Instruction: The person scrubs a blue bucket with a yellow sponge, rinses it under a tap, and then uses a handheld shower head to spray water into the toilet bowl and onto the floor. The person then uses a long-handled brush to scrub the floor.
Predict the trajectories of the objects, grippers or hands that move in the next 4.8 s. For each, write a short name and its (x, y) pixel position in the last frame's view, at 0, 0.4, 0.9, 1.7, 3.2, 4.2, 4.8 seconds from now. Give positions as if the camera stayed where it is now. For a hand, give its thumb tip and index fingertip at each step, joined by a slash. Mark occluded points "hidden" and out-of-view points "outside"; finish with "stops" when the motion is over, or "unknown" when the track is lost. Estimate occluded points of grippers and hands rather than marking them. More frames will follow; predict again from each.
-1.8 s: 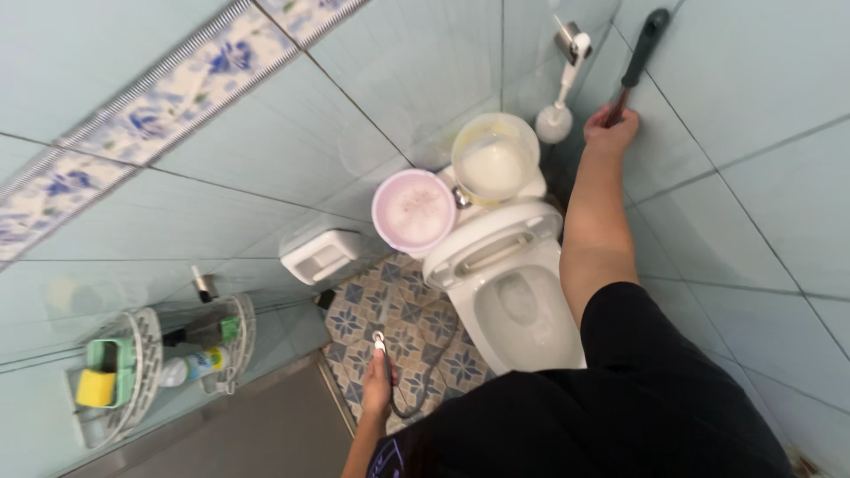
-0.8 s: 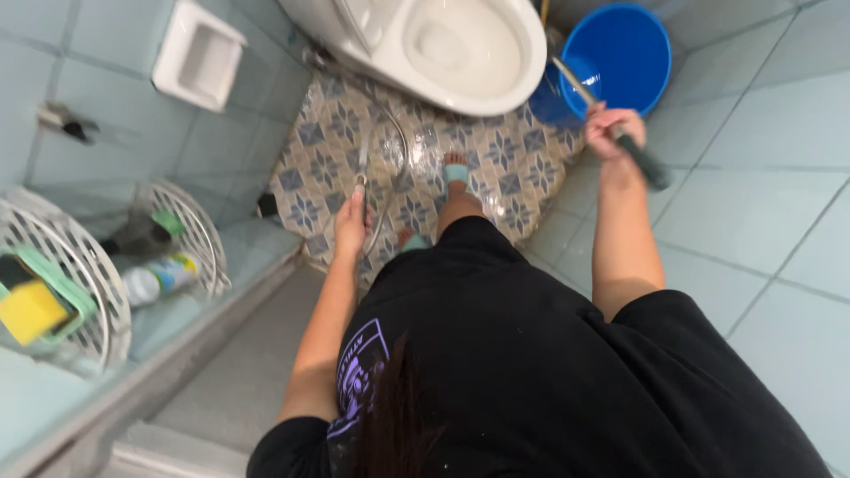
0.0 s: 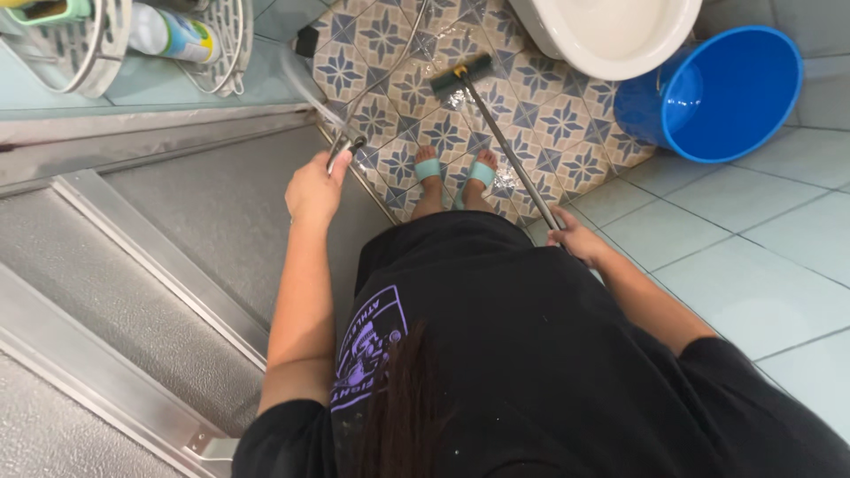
long-handled floor brush with green grip: (511, 159) (476, 100) (526, 143) (523, 128) (554, 196) (517, 228) (465, 253)
handheld chrome sprayer with hose: (343, 146) (377, 177) (404, 165) (440, 111) (513, 146) (531, 190) (535, 190)
left hand: (348, 155)/(333, 166) (373, 182)/(367, 190) (400, 170)/(400, 188) (438, 119)/(437, 131) (510, 142)/(485, 154) (534, 188)/(511, 193) (538, 187)/(517, 191)
right hand: (552, 237)/(550, 213) (507, 136)/(500, 115) (572, 220)/(569, 193) (563, 200)/(559, 170) (546, 259)/(554, 244) (498, 271)/(507, 255) (447, 283)/(454, 272)

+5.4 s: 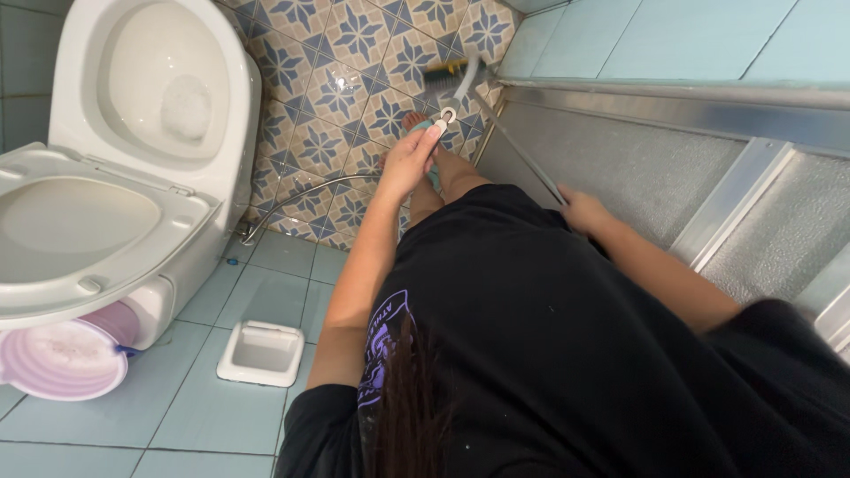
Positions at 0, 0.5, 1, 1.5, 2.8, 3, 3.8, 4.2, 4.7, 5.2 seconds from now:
long-handled floor brush with green grip: (526, 157) (480, 22) (504, 87) (487, 62) (361, 67) (310, 112) outside outside outside outside
handheld chrome sprayer with hose: (441, 123) (431, 98) (406, 82) (385, 93) (296, 207) (297, 197) (355, 104) (423, 17) outside outside
left hand: (434, 127)/(437, 151) (424, 105)/(429, 128) (400, 90)/(410, 116) (382, 105)/(394, 130) (295, 218)/(319, 224) (297, 209)/(319, 218) (351, 114)/(364, 134) (412, 32)/(416, 63) outside outside
right hand: (563, 206)/(560, 181) (528, 80)/(517, 48) (560, 149)/(544, 124) (541, 105)/(523, 73) (424, 37)/(404, 33) (349, 84)/(331, 84) (620, 57)/(618, 31) outside outside outside

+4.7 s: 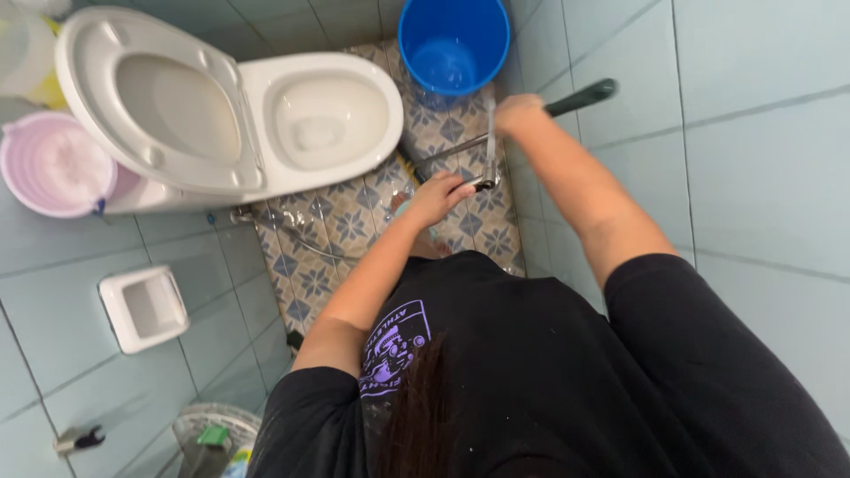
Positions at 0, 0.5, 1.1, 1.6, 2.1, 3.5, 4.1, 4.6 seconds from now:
long-handled floor brush with green grip: (489, 135) (479, 117) (463, 118) (456, 182) (423, 217) (414, 293) (424, 294) (418, 288)
handheld chrome sprayer with hose: (477, 185) (486, 156) (497, 121) (490, 174) (450, 202) (433, 280) (442, 280) (438, 274)
blue plastic bucket: (453, 45) (453, 45) (453, 45) (525, 33) (537, 4) (512, 154) (529, 156) (531, 144)
left hand: (472, 188)/(464, 187) (496, 133)/(493, 120) (496, 124)/(483, 136) (492, 178)/(477, 180) (454, 207)/(442, 207) (436, 285)/(428, 279) (444, 283)/(440, 279) (442, 281)/(435, 273)
right hand: (499, 125)/(504, 120) (466, 121)/(467, 121) (557, 76)/(552, 78) (530, 107)/(522, 99) (538, 96)/(531, 96) (498, 135)/(503, 133) (480, 142)/(488, 139) (504, 124)/(510, 118)

